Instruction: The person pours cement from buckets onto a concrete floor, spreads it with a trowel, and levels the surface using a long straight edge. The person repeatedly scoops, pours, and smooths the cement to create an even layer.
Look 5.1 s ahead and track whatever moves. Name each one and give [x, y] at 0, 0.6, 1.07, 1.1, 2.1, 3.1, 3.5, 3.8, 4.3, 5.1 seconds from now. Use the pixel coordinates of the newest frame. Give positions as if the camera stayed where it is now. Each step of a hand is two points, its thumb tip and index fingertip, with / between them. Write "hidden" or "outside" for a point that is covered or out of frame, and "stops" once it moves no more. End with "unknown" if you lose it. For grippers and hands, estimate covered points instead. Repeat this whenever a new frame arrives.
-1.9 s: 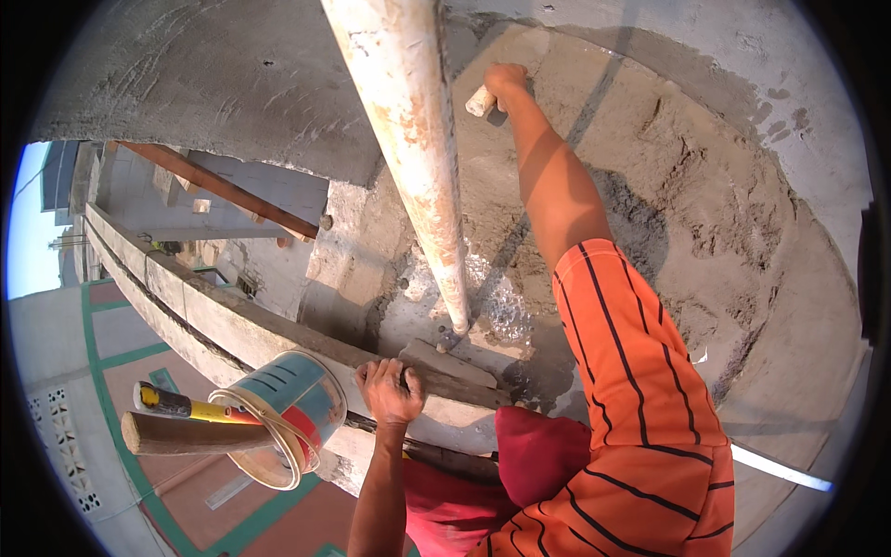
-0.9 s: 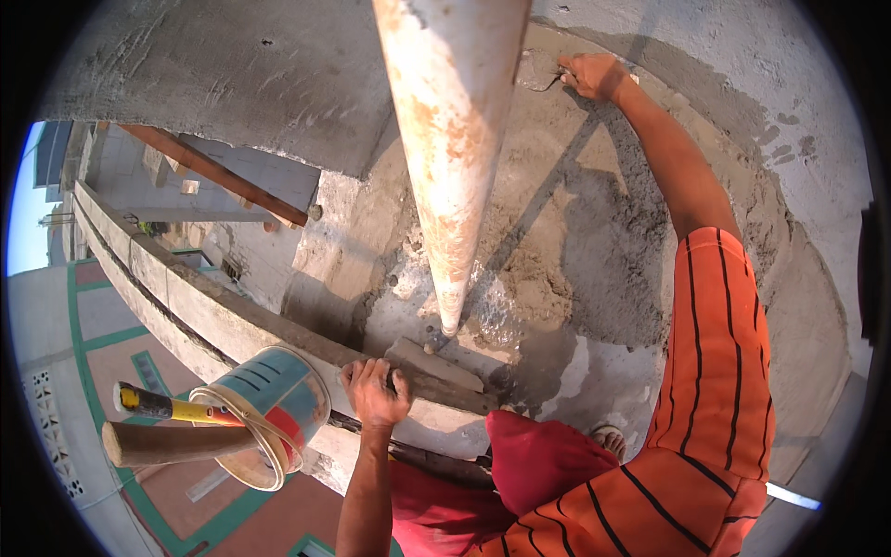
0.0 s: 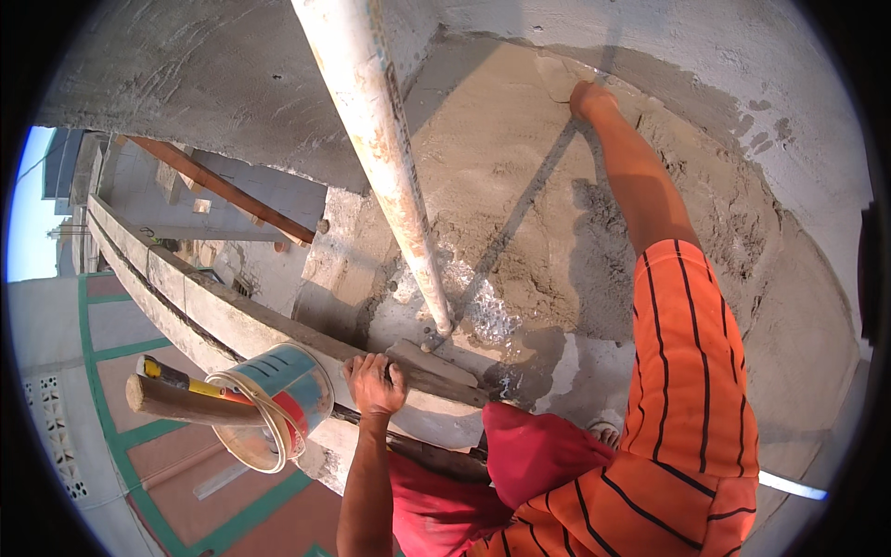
steel trowel with pale handle: [568, 86] [598, 134] [647, 162] [655, 161] [687, 138] [766, 237] [762, 230] [760, 190] [782, 224] [742, 311]
left hand: [395, 367]/[387, 365] [395, 360]/[388, 356] [391, 360]/[384, 356] [392, 359]/[385, 355] [386, 360]/[377, 355] [379, 356]/[372, 355] [373, 358]/[366, 357] stops
right hand: [584, 103]/[584, 100] [606, 126]/[598, 137] [648, 148]/[640, 153] [658, 152]/[650, 156] [676, 162]/[678, 153] [773, 259]/[779, 253] [764, 252]/[774, 241] [758, 208]/[767, 198] [780, 240]/[788, 234] [743, 340]/[747, 340]

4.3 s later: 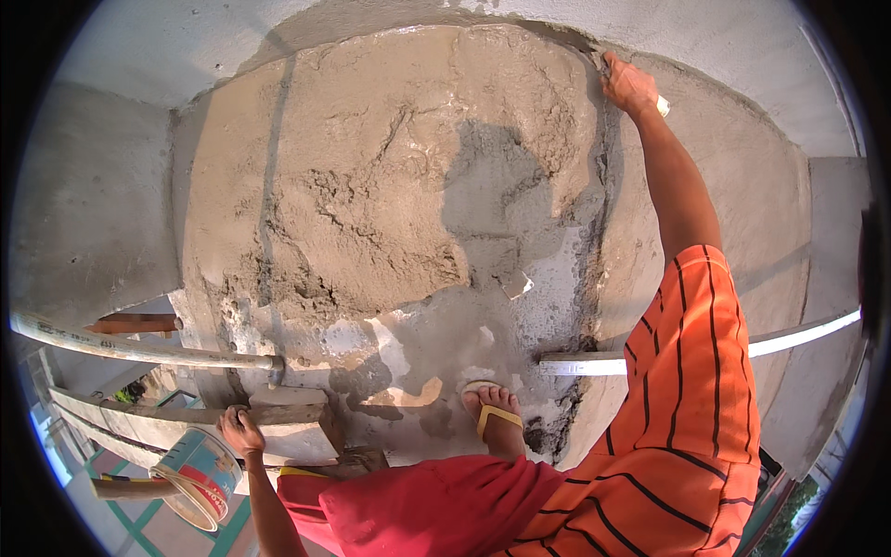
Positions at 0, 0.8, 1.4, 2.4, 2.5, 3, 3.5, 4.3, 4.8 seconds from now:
steel trowel with pale handle: [596, 58] [589, 182] [567, 249] [476, 106] [464, 59] [408, 110] [456, 194] [500, 302] [506, 239]
right hand: [603, 78]/[611, 64] [608, 214]/[620, 210] [563, 253]/[570, 268] [504, 137]/[516, 119] [481, 83]/[497, 75] [449, 124]/[452, 103] [499, 202]/[497, 177] [496, 293]/[493, 308] [504, 240]/[503, 256]

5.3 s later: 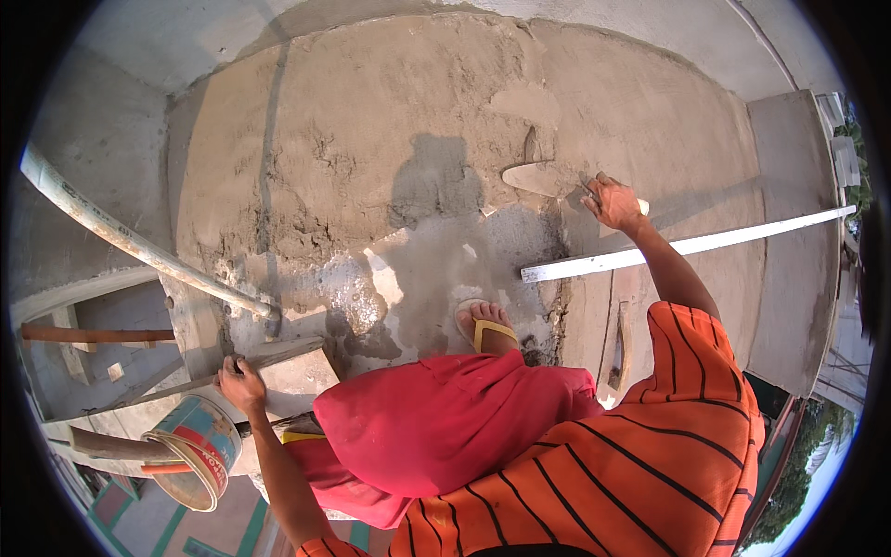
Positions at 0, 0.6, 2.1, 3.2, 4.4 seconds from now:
steel trowel with pale handle: [568, 182] [529, 59] [492, 148] [438, 117] [447, 253]
right hand: [584, 198]/[592, 186] [546, 67]/[557, 75] [520, 145]/[527, 146] [447, 122]/[465, 112] [444, 241]/[446, 250]

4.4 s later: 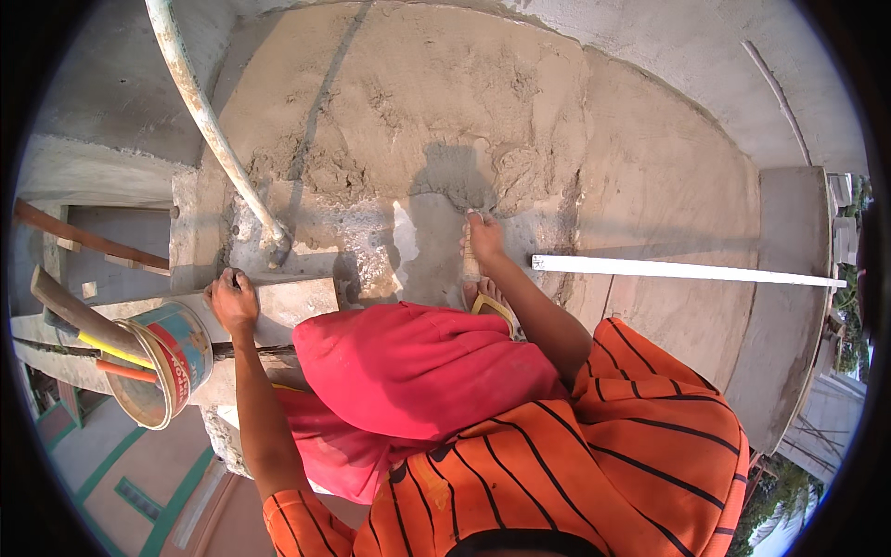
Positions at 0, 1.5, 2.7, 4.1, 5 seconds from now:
steel trowel with pale handle: [469, 223] [558, 227] [403, 177] [368, 152] [349, 158]
right hand: [470, 210]/[469, 221] [564, 231]/[551, 240] [417, 190]/[431, 185] [378, 142]/[380, 127] [340, 139]/[346, 155]

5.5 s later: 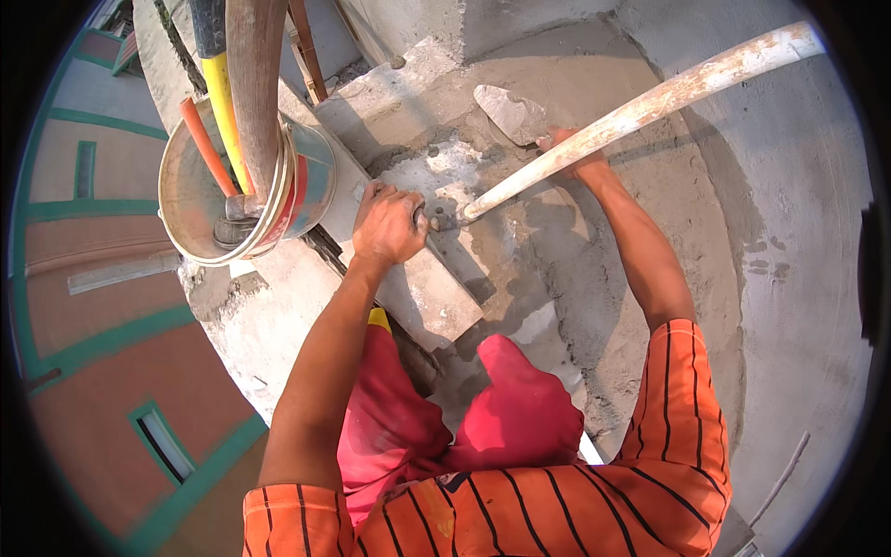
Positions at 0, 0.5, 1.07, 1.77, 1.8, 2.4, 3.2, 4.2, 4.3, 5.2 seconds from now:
steel trowel with pale handle: [523, 124] [598, 139] [655, 163] [635, 221] [629, 230] [607, 280] hidden [496, 395] stops
long aluminium straight edge: [590, 450] [590, 450] [590, 450] [590, 450] [590, 450] [590, 450] hidden [628, 512] [622, 508] [669, 495]
left hand: [421, 217]/[418, 207] [404, 218]/[401, 212] [406, 213]/[401, 210] [396, 216]/[388, 213] [394, 218]/[386, 214] [421, 211]/[418, 203] [309, 307]/[315, 293] [510, 302]/[522, 292] [532, 336]/[549, 328] [597, 324]/[617, 288]
right hand: [537, 145]/[554, 143] [596, 137]/[603, 139] [645, 190]/[649, 190] [621, 243]/[628, 232] [614, 255]/[621, 244] [606, 301]/[617, 298] [552, 364]/[554, 355] [616, 504]/[625, 489] [616, 501]/[619, 493] [651, 495]/[666, 480]

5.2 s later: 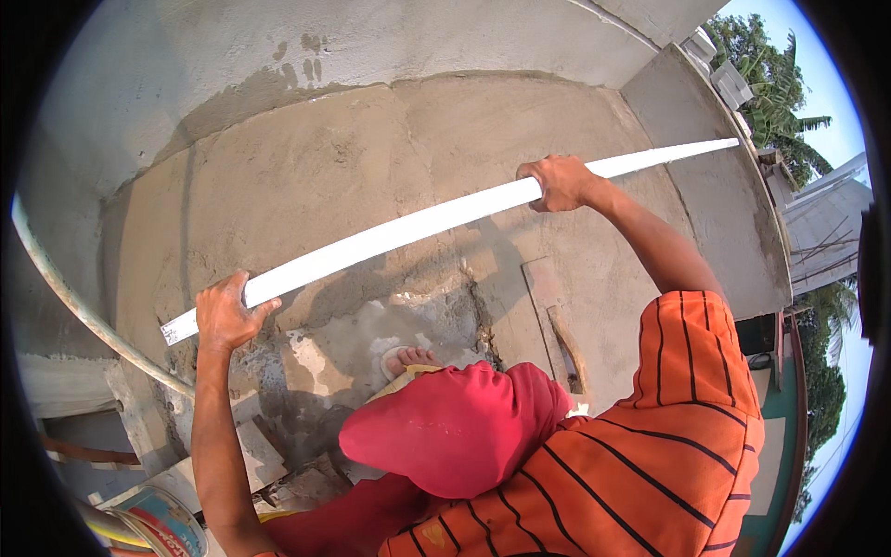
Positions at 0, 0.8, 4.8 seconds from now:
long aluminium straight edge: [487, 202] [405, 204] hidden
left hand: [274, 309]/[244, 283] [296, 270]/[263, 224] [353, 20]/outside
right hand: [536, 203]/[519, 183] [609, 171]/[586, 136] unknown

